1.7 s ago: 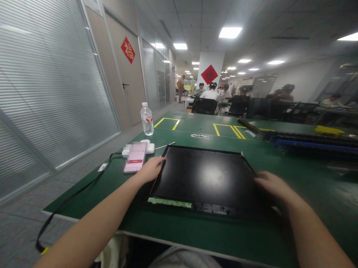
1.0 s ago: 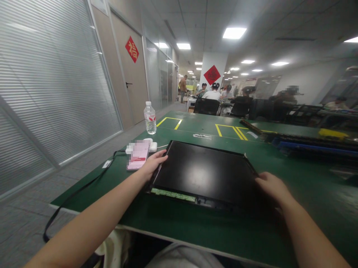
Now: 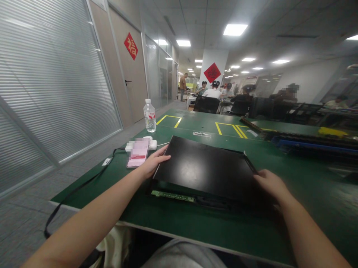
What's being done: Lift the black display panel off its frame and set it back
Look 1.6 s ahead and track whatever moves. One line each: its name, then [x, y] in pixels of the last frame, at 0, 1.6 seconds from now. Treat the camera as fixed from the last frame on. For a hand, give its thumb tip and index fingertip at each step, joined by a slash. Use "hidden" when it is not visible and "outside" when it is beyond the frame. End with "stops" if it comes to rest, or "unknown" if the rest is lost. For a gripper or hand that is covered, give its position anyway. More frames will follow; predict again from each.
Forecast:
black display panel: [208, 167] [219, 165]
left hand: [172, 157]/[173, 144] [166, 151]/[170, 140]
right hand: [255, 175]/[256, 176] [277, 166]/[271, 168]

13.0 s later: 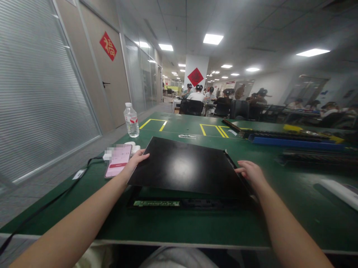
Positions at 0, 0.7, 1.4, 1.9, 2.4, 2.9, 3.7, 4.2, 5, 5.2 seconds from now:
left hand: [152, 155]/[148, 152] [156, 159]/[152, 156] [157, 161]/[155, 156] [157, 162]/[156, 157] [158, 162]/[157, 157] [157, 162]/[157, 157] [158, 163]/[158, 157] [158, 163]/[158, 157] [156, 163]/[157, 155] [155, 163]/[155, 155]

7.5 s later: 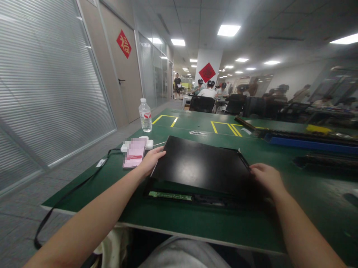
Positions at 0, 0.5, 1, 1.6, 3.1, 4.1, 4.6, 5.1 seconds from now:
left hand: [168, 153]/[170, 147] [168, 157]/[166, 151] [167, 162]/[167, 157] [166, 163]/[166, 159] [168, 164]/[169, 155] [162, 191]/[179, 167] [168, 178]/[175, 162] [162, 161]/[166, 158]

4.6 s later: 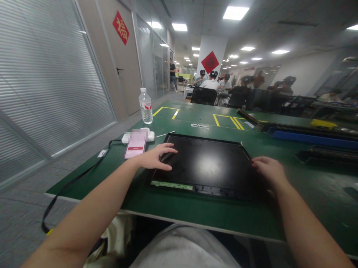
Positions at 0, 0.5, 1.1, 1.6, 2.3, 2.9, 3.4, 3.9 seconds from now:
left hand: [169, 169]/[177, 154] [163, 152]/[168, 150] [160, 152]/[167, 148] [160, 152]/[167, 148] [161, 151]/[167, 146] [163, 150]/[166, 136] [164, 146]/[164, 139] [167, 142]/[167, 144]
right hand: [255, 163]/[252, 162] [255, 166]/[251, 164] [254, 169]/[249, 165] stops

